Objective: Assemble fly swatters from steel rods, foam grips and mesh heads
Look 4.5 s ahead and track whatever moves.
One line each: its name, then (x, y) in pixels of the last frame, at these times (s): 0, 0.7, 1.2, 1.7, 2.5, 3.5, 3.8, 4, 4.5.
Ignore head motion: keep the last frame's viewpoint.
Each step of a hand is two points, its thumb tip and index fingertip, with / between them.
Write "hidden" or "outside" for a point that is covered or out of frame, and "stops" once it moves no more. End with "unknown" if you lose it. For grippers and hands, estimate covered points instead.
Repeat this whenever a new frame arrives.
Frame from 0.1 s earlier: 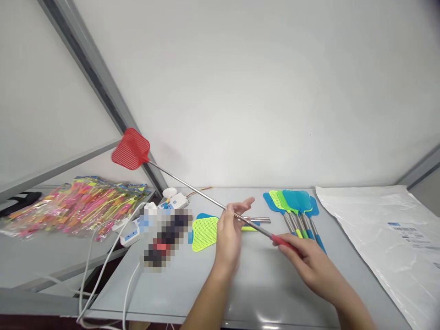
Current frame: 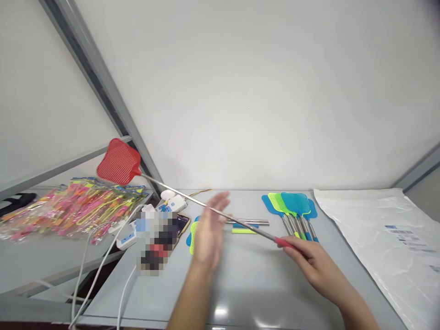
red fly swatter: (199, 204) (224, 225) (300, 209) (290, 214) (267, 200) stops
lime green foam grip: (244, 231) (244, 231) (244, 231) (244, 231) (244, 231) (242, 234) (241, 246) (244, 248) (251, 251)
telescopic steel rod: (249, 223) (249, 223) (249, 223) (249, 223) (249, 223) (269, 202) (273, 221) (271, 223) (256, 241)
left hand: (205, 201)/(218, 198) (187, 206)/(198, 198) (262, 217)/(266, 210) (268, 233)/(273, 235) (211, 239)/(215, 240) (235, 246)/(238, 240) (241, 250)/(243, 247) (249, 250)/(248, 251) (258, 249)/(257, 252)
right hand: (288, 249)/(276, 246) (276, 259)/(268, 257) (312, 239)/(310, 242) (300, 231)/(302, 238) (261, 229)/(261, 227) (273, 187)/(272, 192) (294, 190)/(286, 209) (297, 191)/(286, 217) (262, 210)/(264, 233)

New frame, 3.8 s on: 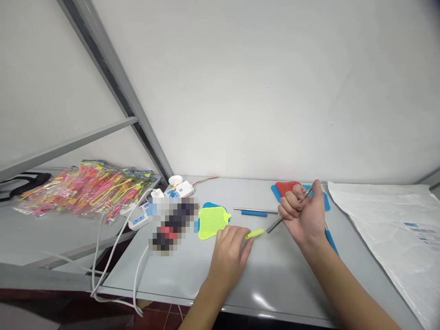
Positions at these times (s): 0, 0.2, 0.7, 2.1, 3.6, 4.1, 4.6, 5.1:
lime green mesh head: (212, 221) (212, 221) (212, 221) (212, 221) (258, 195) (268, 205) (274, 203) (280, 209)
lime green foam grip: (253, 235) (257, 237) (263, 240) (203, 275) hidden hidden hidden (233, 322)
telescopic steel rod: (289, 212) (289, 214) (271, 231) (234, 233) (226, 244) (242, 249) (246, 252) (252, 264)
left hand: (250, 238)/(252, 235) (260, 239)/(258, 239) (268, 238)/(267, 241) (207, 238)/(218, 260) (219, 262)/(230, 267) (234, 267)/(243, 273) (238, 267)/(248, 280) (244, 278)/(256, 297)
right hand: (315, 180)/(304, 200) (322, 181)/(306, 208) (282, 200)/(280, 224) (233, 206)/(231, 243) (275, 206)/(281, 199) (287, 215)/(291, 204) (292, 211)/(293, 199) (301, 217)/(302, 205)

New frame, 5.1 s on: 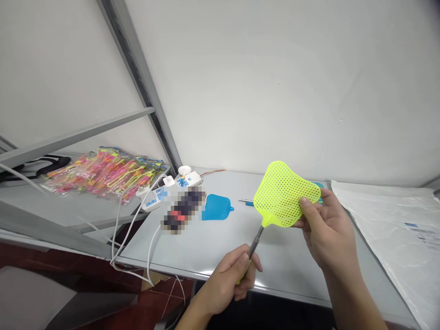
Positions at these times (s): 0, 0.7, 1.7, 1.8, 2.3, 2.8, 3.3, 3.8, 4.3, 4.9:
lime green mesh head: (283, 195) (314, 238) (318, 246) (314, 233) (301, 172) (315, 173) (322, 166) (348, 163) (372, 148) (410, 140)
lime green foam grip: (241, 277) outside hidden hidden (259, 226) (247, 244) (250, 250) (240, 247) (236, 237) (229, 227)
telescopic steel rod: (254, 244) (272, 292) (278, 294) (275, 276) (275, 203) (280, 209) (282, 212) (288, 207) (293, 201) (308, 192)
left hand: (248, 252)/(258, 269) (260, 305)/outside (270, 302)/outside (267, 283)/(273, 306) (281, 190)/(286, 206) (275, 212)/(272, 225) (276, 215)/(279, 229) (274, 217)/(267, 230) (270, 212)/(261, 227) (266, 211)/(253, 222)
right hand: (303, 200)/(304, 191) (346, 255)/(343, 235) (305, 261)/(308, 268) (301, 244)/(305, 254) (284, 188)/(285, 202) (295, 188)/(292, 195) (291, 191)/(286, 202) (308, 184)/(299, 193) (302, 189)/(293, 198) (318, 181)/(307, 191)

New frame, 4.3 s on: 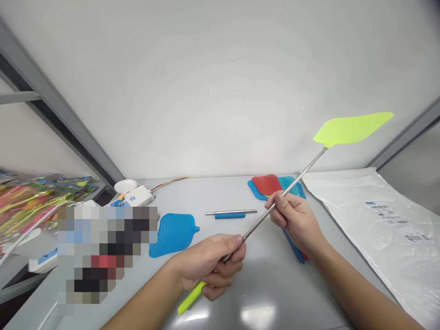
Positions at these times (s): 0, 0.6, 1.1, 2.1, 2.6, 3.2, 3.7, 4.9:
lime green mesh head: (351, 129) (384, 117) (409, 107) (408, 95) (407, 89) (387, 115) (309, 168) (256, 201)
lime green foam grip: (192, 296) (182, 281) (172, 269) (197, 237) (218, 245) (191, 275) (175, 288) (194, 276)
telescopic steel rod: (269, 211) (285, 195) (295, 184) (314, 177) (316, 174) (287, 198) (237, 233) (215, 250)
left hand: (243, 233)/(234, 261) (238, 232)/(222, 255) (232, 228)/(218, 250) (202, 239)/(203, 252) (212, 245)/(218, 264) (181, 276)/(188, 299) (168, 290)/(176, 312) (194, 269)/(201, 296)
right hand: (279, 193)/(269, 206) (294, 179)/(284, 193) (280, 188)/(274, 197) (302, 179)/(294, 187) (264, 204)/(255, 206) (279, 194)/(263, 196) (281, 195)/(262, 201) (268, 189)/(262, 196)

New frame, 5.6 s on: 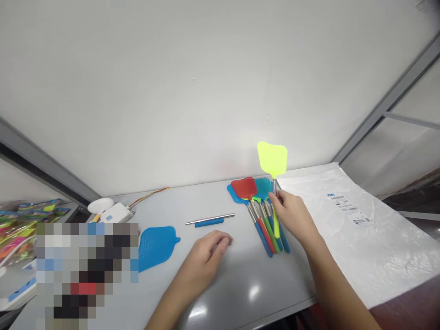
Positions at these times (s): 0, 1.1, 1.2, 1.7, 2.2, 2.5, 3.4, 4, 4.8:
lime green mesh head: (272, 159) (258, 190) stops
telescopic steel rod: (275, 189) (266, 210) stops
blue foam grip: (209, 223) (209, 223) (205, 227) (194, 230) (168, 257) (187, 257) (192, 253) (180, 265) (176, 269)
telescopic steel rod: (210, 218) (210, 218) (206, 223) (191, 222) (189, 231) (203, 223) (192, 232) (167, 257) (188, 244)
left hand: (228, 240)/(234, 246) (193, 238)/(197, 242) (198, 243)/(203, 248) (187, 258)/(193, 253) (172, 253)/(182, 252) (194, 253)/(198, 254) (195, 254)/(203, 247) (165, 241)/(183, 258) (171, 243)/(177, 261)
right hand: (269, 196)/(277, 209) (226, 218)/(227, 217) (211, 226)/(214, 223) (189, 233)/(194, 237) (177, 256)/(182, 250) (192, 201)/(202, 230) (163, 240)/(164, 252) (176, 205)/(166, 248) (168, 220)/(170, 251)

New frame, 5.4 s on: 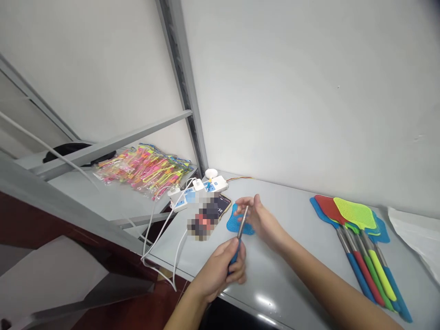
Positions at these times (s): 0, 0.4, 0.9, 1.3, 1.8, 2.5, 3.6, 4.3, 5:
blue mesh head: (237, 221) (251, 223) (309, 196) (308, 198) (303, 197) (315, 198) (364, 183) outside outside
blue foam grip: (234, 254) (228, 266) hidden hidden hidden hidden hidden hidden hidden
telescopic steel rod: (243, 224) (233, 225) (278, 234) (276, 232) (277, 233) (288, 232) (312, 236) (344, 234) (374, 228)
left hand: (236, 237)/(243, 258) (234, 237)/(240, 248) (275, 244)/(277, 258) (275, 244)/(277, 257) (275, 241)/(278, 258) (286, 239)/(286, 253) (293, 261)/(293, 284) (285, 269)/(273, 287) (296, 256)/(282, 274)
right hand: (255, 195)/(237, 203) (248, 227)/(252, 209) (314, 194)/(310, 201) (313, 197)/(306, 200) (306, 195)/(306, 207) (291, 215)/(277, 224) (344, 195)/(325, 206) (416, 189)/(390, 197) (416, 202)/(383, 206)

